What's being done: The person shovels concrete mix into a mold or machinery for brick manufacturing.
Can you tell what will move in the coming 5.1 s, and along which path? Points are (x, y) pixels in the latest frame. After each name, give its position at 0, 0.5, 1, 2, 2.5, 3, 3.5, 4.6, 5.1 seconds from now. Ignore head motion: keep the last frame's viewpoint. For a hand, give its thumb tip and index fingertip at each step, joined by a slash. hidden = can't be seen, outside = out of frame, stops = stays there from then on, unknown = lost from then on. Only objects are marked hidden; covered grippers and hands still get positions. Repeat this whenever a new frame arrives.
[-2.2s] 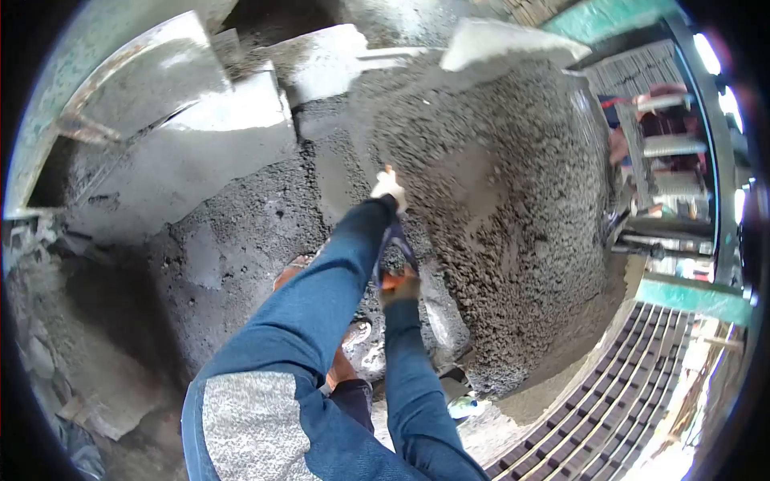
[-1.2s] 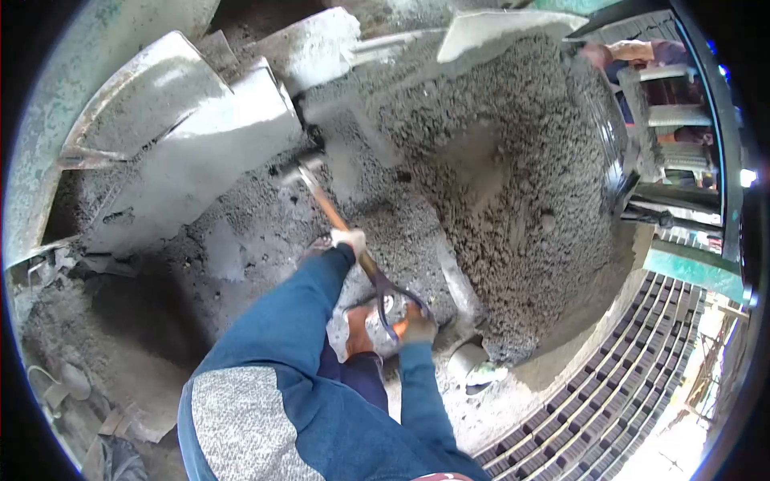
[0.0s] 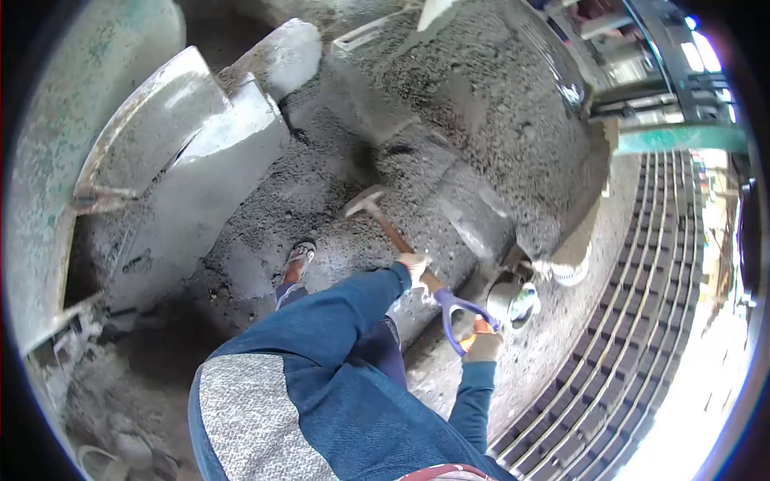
shovel with wooden shaft and blue D-grip: (409, 254) (361, 305) (296, 349) (296, 335) (381, 367) (347, 363) (424, 256) (323, 341) (425, 394)
left hand: (429, 256)/(425, 256) (371, 275)/(368, 279) (304, 358)/(297, 362) (312, 339)/(304, 340) (400, 375)/(388, 381) (344, 370)/(339, 372) (416, 266)/(402, 277) (326, 350)/(322, 349) (425, 437)/(422, 433)
right hand: (477, 317)/(476, 320) (385, 418)/(402, 411) (265, 440)/(264, 440) (255, 426)/(254, 428) (314, 446)/(316, 447) (323, 429)/(321, 430) (411, 288)/(410, 288) (286, 420)/(283, 421) outside/(330, 480)

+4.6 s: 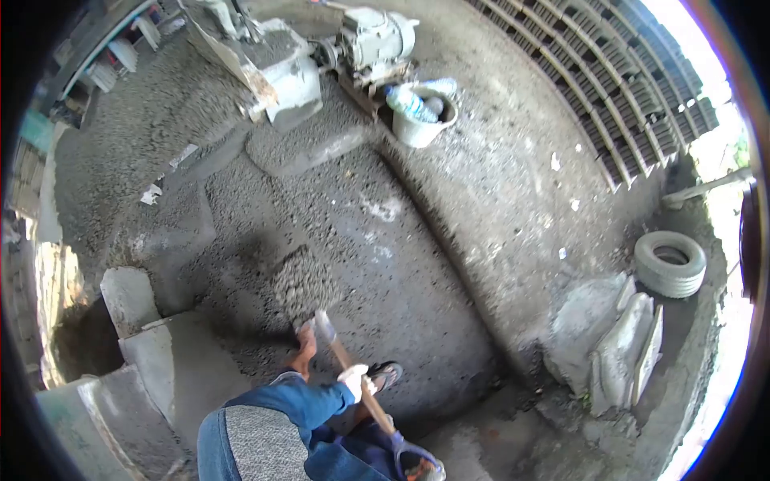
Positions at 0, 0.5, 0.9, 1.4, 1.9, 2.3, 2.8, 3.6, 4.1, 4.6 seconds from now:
shovel with wooden shaft and blue D-grip: (350, 369) (325, 356) (151, 331) (284, 390) (364, 224) (326, 178) (302, 162) (329, 238) (404, 318) (361, 296)
left hand: (365, 368)/(364, 372) (388, 402)/(386, 399) (134, 200)/(143, 221) (371, 412)/(379, 417) (376, 224)/(374, 229) (333, 175)/(329, 179) (304, 169)/(302, 175) (342, 258)/(343, 260) (423, 325)/(423, 329) (392, 317)/(399, 330)
right hand: (421, 448)/(420, 451) (496, 467)/(494, 465) outside (495, 399)/(496, 394) (438, 300)/(435, 311) (371, 219)/(377, 224) (332, 210)/(343, 208) (368, 297)/(371, 297) (475, 393)/(478, 394) (418, 344)/(421, 344)

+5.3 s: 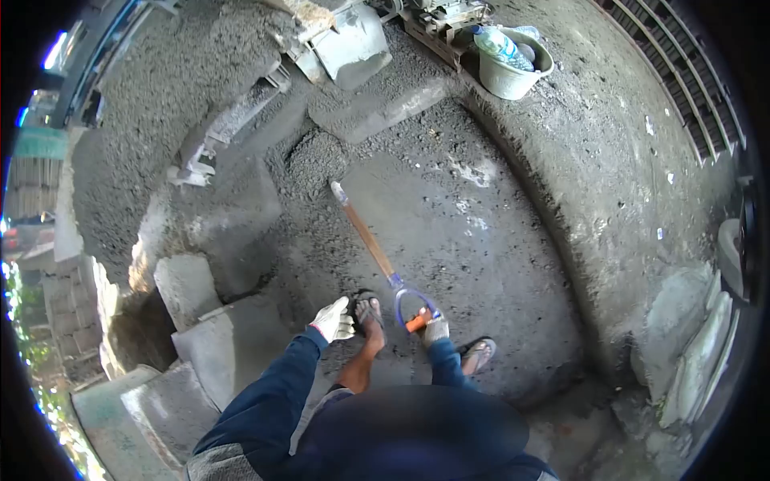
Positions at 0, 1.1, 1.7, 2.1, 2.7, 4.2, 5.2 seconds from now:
shovel with wooden shaft and blue D-grip: (366, 236) (394, 416) (372, 346) (294, 267) (347, 277) (364, 413) (51, 345)
left hand: (346, 298)/(351, 310) (432, 440)/(439, 444) (394, 352)/(395, 359) (298, 276)/(315, 287) (342, 308)/(351, 320) outside (47, 130)/(47, 146)
right hand: (420, 309)/(419, 310) (557, 464)/(555, 462) (413, 431)/(416, 427) (310, 335)/(314, 330) (395, 361)/(396, 361) (569, 448)/(572, 436) unknown

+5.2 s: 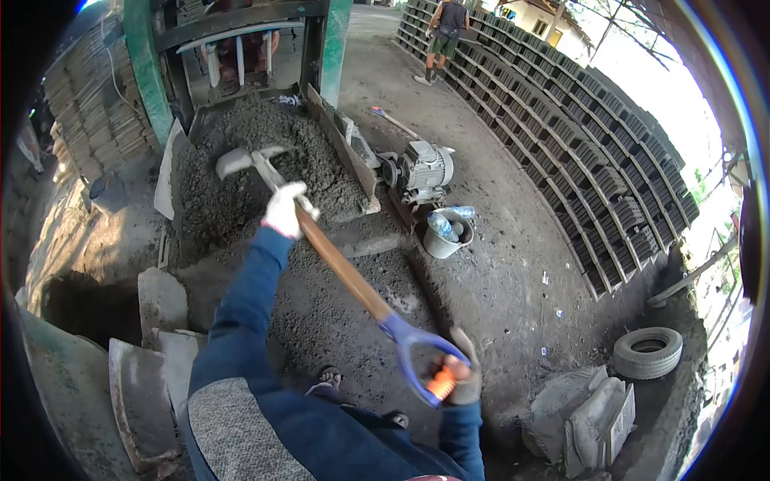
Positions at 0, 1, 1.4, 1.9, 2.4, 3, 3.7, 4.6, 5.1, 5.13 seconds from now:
shovel with wooden shaft and blue D-grip: (337, 262) (353, 260) (438, 286) (497, 345) (288, 174) (327, 235) (395, 420) outside outside outside
left hand: (302, 184)/(300, 191) (335, 206)/(337, 209) (358, 192)/(366, 208) (382, 284)/(416, 296) (231, 173)/(248, 175) (328, 211)/(333, 222) (359, 446)/(366, 440) outside unknown
right hand: (449, 358)/(456, 333) (437, 355)/(431, 358) (569, 380)/(569, 360) unknown

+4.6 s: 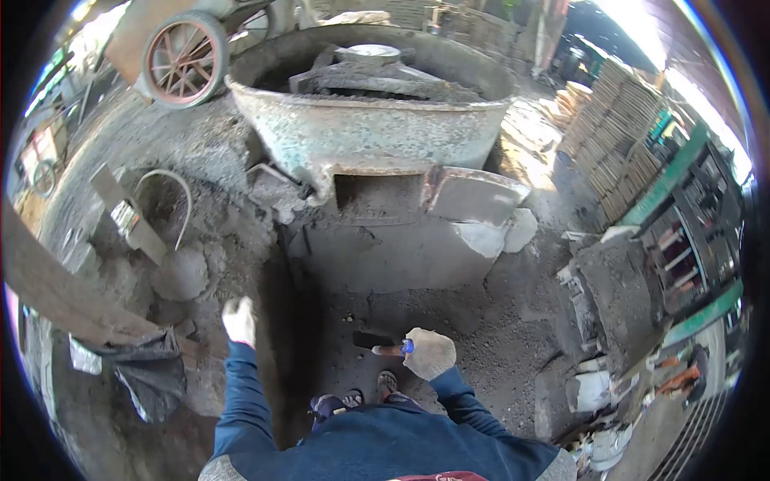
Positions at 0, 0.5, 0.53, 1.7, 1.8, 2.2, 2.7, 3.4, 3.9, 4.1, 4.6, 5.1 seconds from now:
shovel with wooden shaft and blue D-grip: (387, 350) (396, 340) (395, 339) (395, 248) (400, 240) (402, 235) (393, 259) (378, 332) (411, 347) (418, 350) (422, 342) (431, 348)
left hand: (246, 299)/(248, 302) (157, 245)/(148, 245) (153, 240)/(144, 239) (142, 207)/(131, 191) (139, 212)/(128, 197) (136, 215)/(126, 202) (135, 208)/(127, 203) (150, 221)/(135, 214) (298, 417)/(301, 421) (305, 442)/(301, 443) (308, 373)/(308, 374) (338, 466)/(337, 470)
right hand: (408, 351)/(414, 343) (415, 324)/(418, 319) (416, 323)/(419, 317) (410, 218)/(416, 212) (412, 213)/(418, 207) (413, 211)/(419, 205) (415, 227)/(421, 222) (403, 328)/(408, 323) (452, 357)/(459, 353) (465, 359)/(470, 355) (456, 339)/(458, 331) (456, 359)/(457, 351)

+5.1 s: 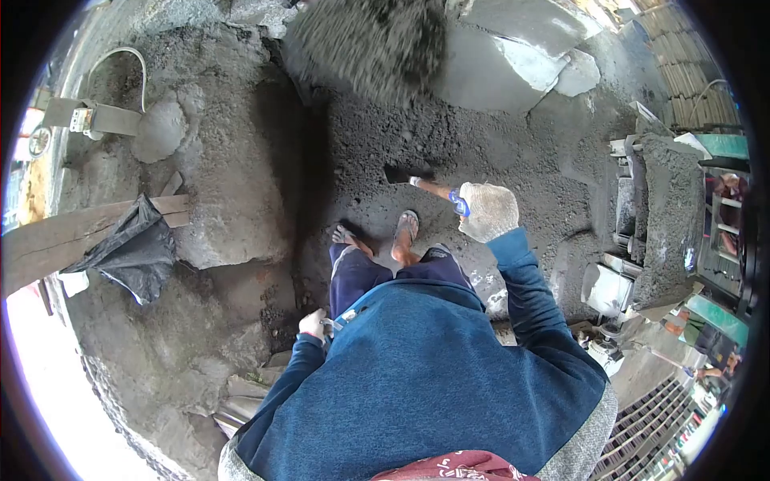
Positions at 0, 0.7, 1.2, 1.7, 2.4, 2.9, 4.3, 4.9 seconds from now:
shovel with wooden shaft and blue D-grip: (433, 188) (415, 287) (367, 296) (424, 265) (349, 253) (331, 226) (632, 177) (339, 260)
left hand: (327, 315)/(327, 318) (320, 318)/(327, 321) (350, 304)/(374, 300) (487, 314)/(485, 309) (294, 344)/(294, 342) (276, 302)/(291, 306) (554, 207)/(560, 193) (275, 341)/(286, 346)
right hand: (466, 212)/(469, 200) (428, 306)/(435, 296) (368, 297)/(360, 275) (429, 235)/(418, 246) (352, 227)/(355, 229) (330, 215)/(331, 221) (665, 166)/(658, 168) (326, 262)/(329, 266)

